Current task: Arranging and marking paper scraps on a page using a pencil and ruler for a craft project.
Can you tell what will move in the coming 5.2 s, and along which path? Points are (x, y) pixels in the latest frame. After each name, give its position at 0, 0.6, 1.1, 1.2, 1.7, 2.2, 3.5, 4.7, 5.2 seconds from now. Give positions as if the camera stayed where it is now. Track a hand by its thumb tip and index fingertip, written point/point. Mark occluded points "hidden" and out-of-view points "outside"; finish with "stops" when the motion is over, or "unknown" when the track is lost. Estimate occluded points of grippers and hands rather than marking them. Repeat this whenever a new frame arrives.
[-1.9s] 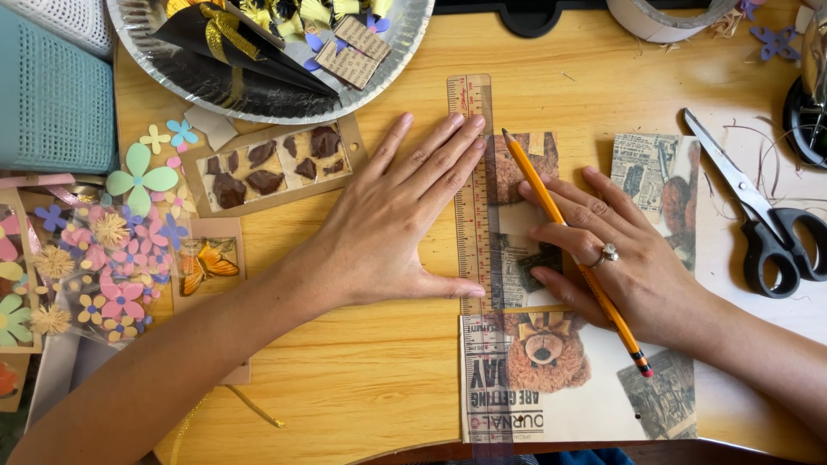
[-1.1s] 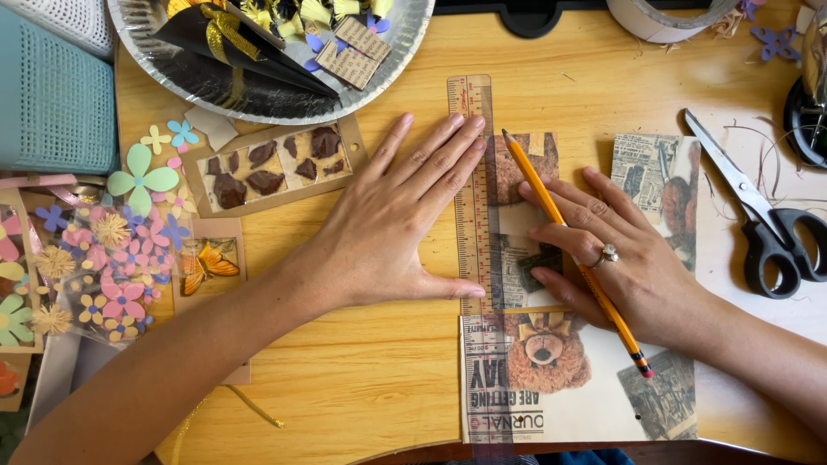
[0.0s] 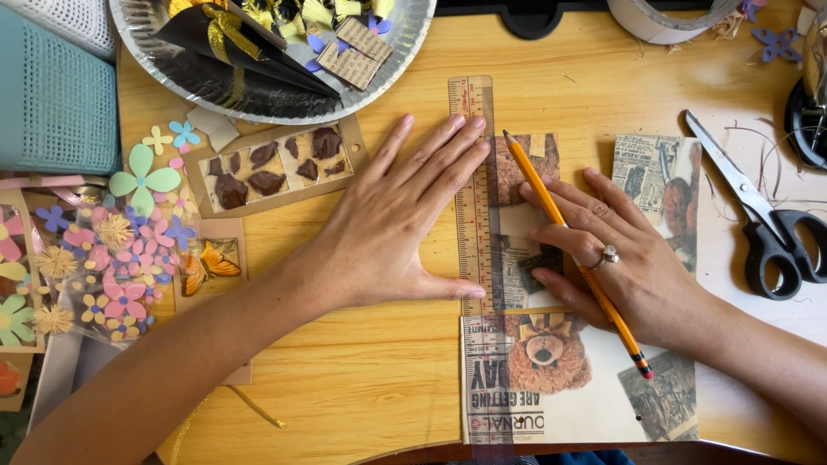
yellow pencil: (578, 253) (710, 242) (671, 188) (669, 182) (658, 179) (648, 191) (644, 273) (658, 287) (650, 282)
right hand: (534, 275)/(537, 241) (762, 282)/(671, 213) (598, 133)/(634, 181) (593, 125)/(634, 173) (581, 125)/(620, 168) (555, 133)/(583, 184) (560, 210)/(593, 267) (569, 249)/(596, 264) (559, 231)/(594, 277)

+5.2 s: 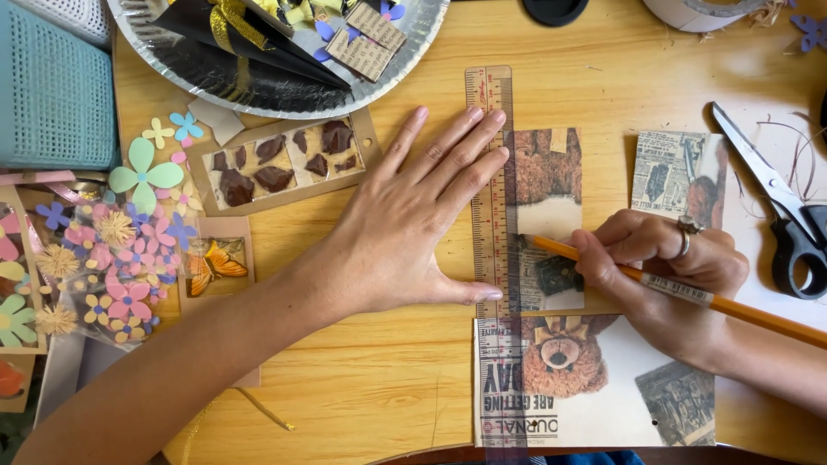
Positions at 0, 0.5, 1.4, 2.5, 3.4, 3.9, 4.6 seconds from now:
yellow pencil: (678, 289) (671, 297) (666, 355) (660, 386) (661, 371) (668, 319) (622, 232)
clear plastic ruler: (498, 267) (497, 266) (498, 267) (497, 266) (497, 266) (498, 266) (473, 272)
left hand: (504, 300)/(507, 144) (506, 300)/(508, 145) (504, 301)/(507, 146) (505, 300)/(507, 144) (504, 299)/(508, 144) (505, 301)/(507, 144) (481, 306)/(498, 145)
right hand: (580, 233)/(617, 283) (576, 241)/(609, 288) (559, 284)/(616, 327) (565, 317)/(646, 364) (562, 306)/(618, 347) (559, 257)/(607, 297) (575, 224)/(584, 196)

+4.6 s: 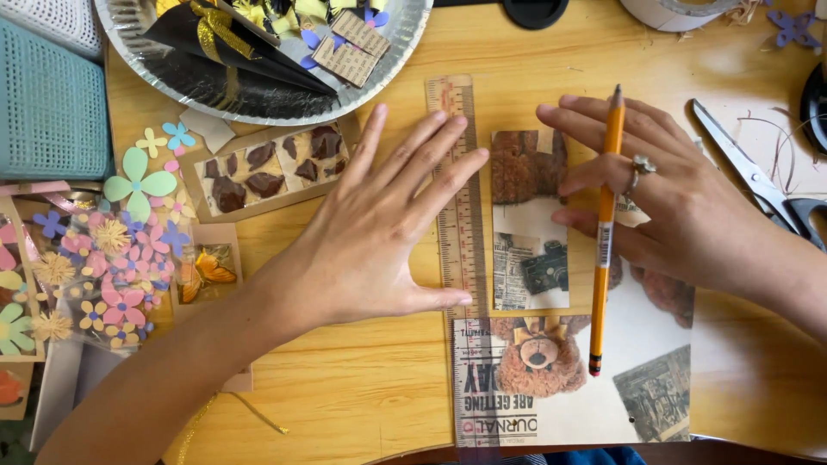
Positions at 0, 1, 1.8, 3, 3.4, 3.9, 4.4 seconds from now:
yellow pencil: (606, 230) (747, 225) (713, 297) (681, 309) (673, 308) (625, 331) (639, 325)
clear plastic ruler: (464, 273) (454, 279) (463, 289) stops
bookmark with dark pressed petals: hidden hidden (287, 178) (284, 116) (349, 154) (323, 264) (327, 258)
left hand: (473, 306)/(483, 148) (461, 296)/(467, 148) (305, 177)/(245, 201) (213, 167)/(250, 196) (267, 216)/(304, 222) (284, 291)/(294, 232) (377, 325)/(421, 309)
right hand: (561, 223)/(568, 196) (675, 181)/(690, 152) (648, 236)/(661, 222) (620, 259)/(623, 243) (614, 260)/(614, 242) (565, 297)/(555, 272) (578, 292)/(572, 268)

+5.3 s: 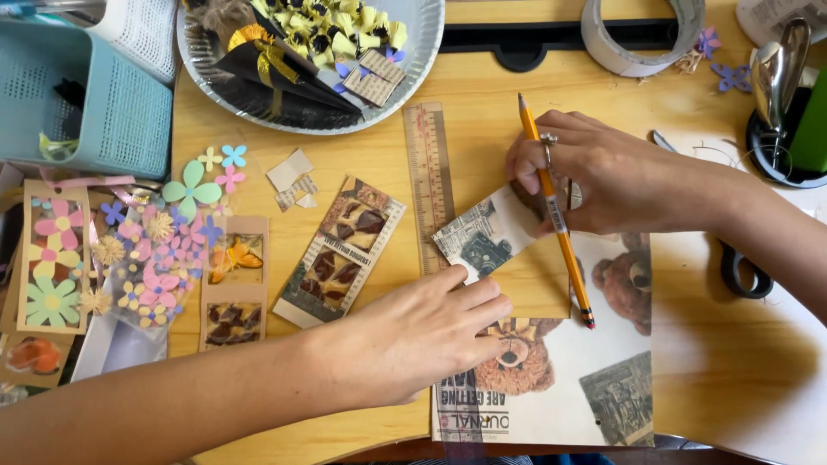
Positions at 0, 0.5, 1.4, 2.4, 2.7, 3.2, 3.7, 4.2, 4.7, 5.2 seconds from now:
yellow pencil: (556, 212) (593, 230) (679, 271) (797, 244) (799, 244) (661, 292) (658, 284) stops
small notched strip of teddy-print paper: (507, 222) (521, 231) (548, 248) stops
foil plate holding a paper bouquet: (310, 36) (310, 36) (310, 36) (310, 36) (310, 36) (310, 36) (323, 10) (330, 8) (344, 3) (355, 17)
left hand: (433, 360)/(481, 348) (462, 346)/(461, 354) (456, 363)/(499, 324) (484, 291)/(477, 197) (484, 286)/(477, 206) (434, 269)/(429, 115) (433, 257)/(465, 88) (426, 249)/(465, 87) (429, 226)/(467, 80) (440, 289)/(486, 197)
right hand: (542, 225)/(542, 195) (818, 37)/(817, 28) (654, 226)/(640, 224) (758, 215)/(708, 202) (758, 218)/(704, 200) (614, 288)/(650, 248) (610, 284)/(650, 250) stops

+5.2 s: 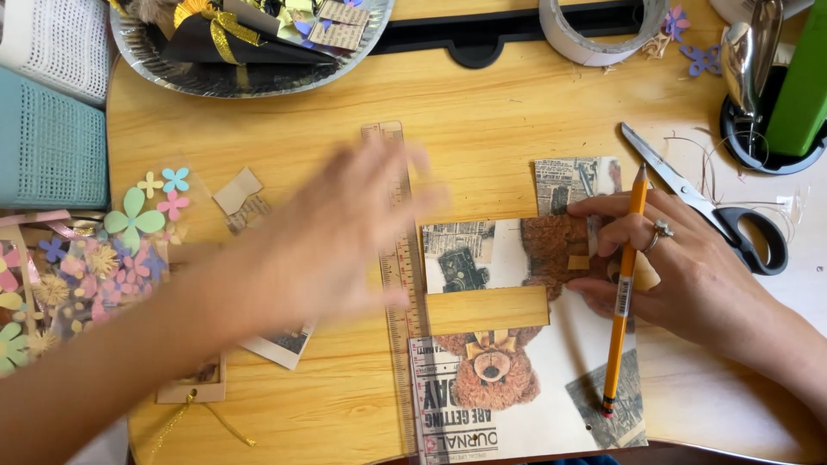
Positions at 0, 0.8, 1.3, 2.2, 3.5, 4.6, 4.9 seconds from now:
yellow pencil: (624, 288) (620, 292) (617, 296) (621, 291) (620, 289) (647, 270) (644, 271)
clear plastic ruler: (408, 313) (445, 272) (500, 292) (495, 286) stops
left hand: (401, 307)/(441, 208) outside/(467, 449) (523, 366)/(559, 327) (493, 317)/(498, 212) (492, 314)/(496, 212) (491, 318)/(502, 224) (492, 316)/(502, 226)
right hand: (575, 290)/(613, 253) (572, 292)/(609, 255) (569, 293)/(603, 256) (571, 291)/(605, 253) (572, 290)/(604, 254) (576, 230)/(615, 257) (572, 230)/(607, 263)

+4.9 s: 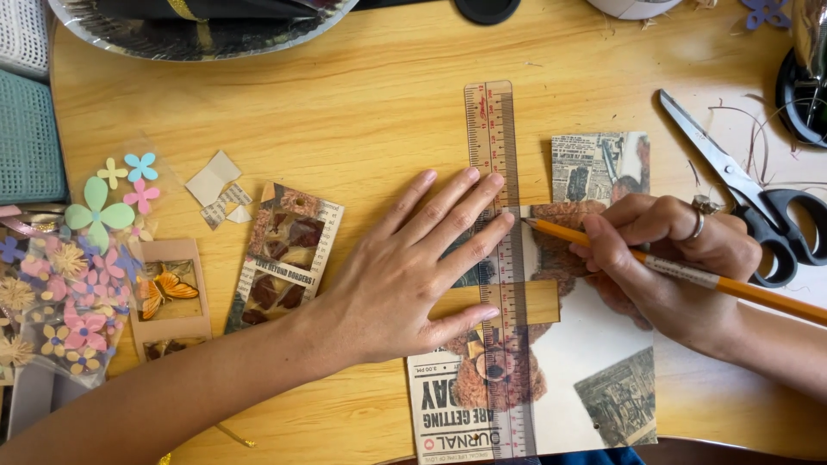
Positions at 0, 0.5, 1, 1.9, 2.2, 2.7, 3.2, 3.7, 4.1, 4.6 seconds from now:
yellow pencil: (680, 271) (672, 304) (672, 343) (702, 330) (629, 255) (647, 284) (651, 354) (633, 319) (573, 297) (546, 293)
clear plastic ruler: (503, 278) (502, 277) (502, 275) (502, 276) (491, 287) (469, 319) (466, 316) (432, 310) (446, 300) (439, 313)
small notched strip of teddy-print paper: (521, 243) (521, 243) (521, 243) (521, 243) (504, 242) (522, 272) (510, 289) (473, 236) (467, 214) (463, 209)
left hand: (500, 316)/(512, 214) (502, 318)/(515, 215) (502, 317)/(514, 215) (502, 317)/(514, 214) (482, 327)/(504, 227) (432, 300)/(473, 300) (485, 387)/(496, 336) (442, 432)/(472, 391) (438, 428)/(472, 379) (428, 461)/(461, 378)
right hand: (594, 220)/(635, 260) (566, 253)/(605, 286) (566, 283)/(633, 317) (613, 295)/(624, 281) (572, 287)/(595, 236) (587, 255)/(629, 249) (590, 345)/(642, 338) (570, 315)/(571, 292) (499, 285)/(533, 253) (485, 296)/(501, 256)

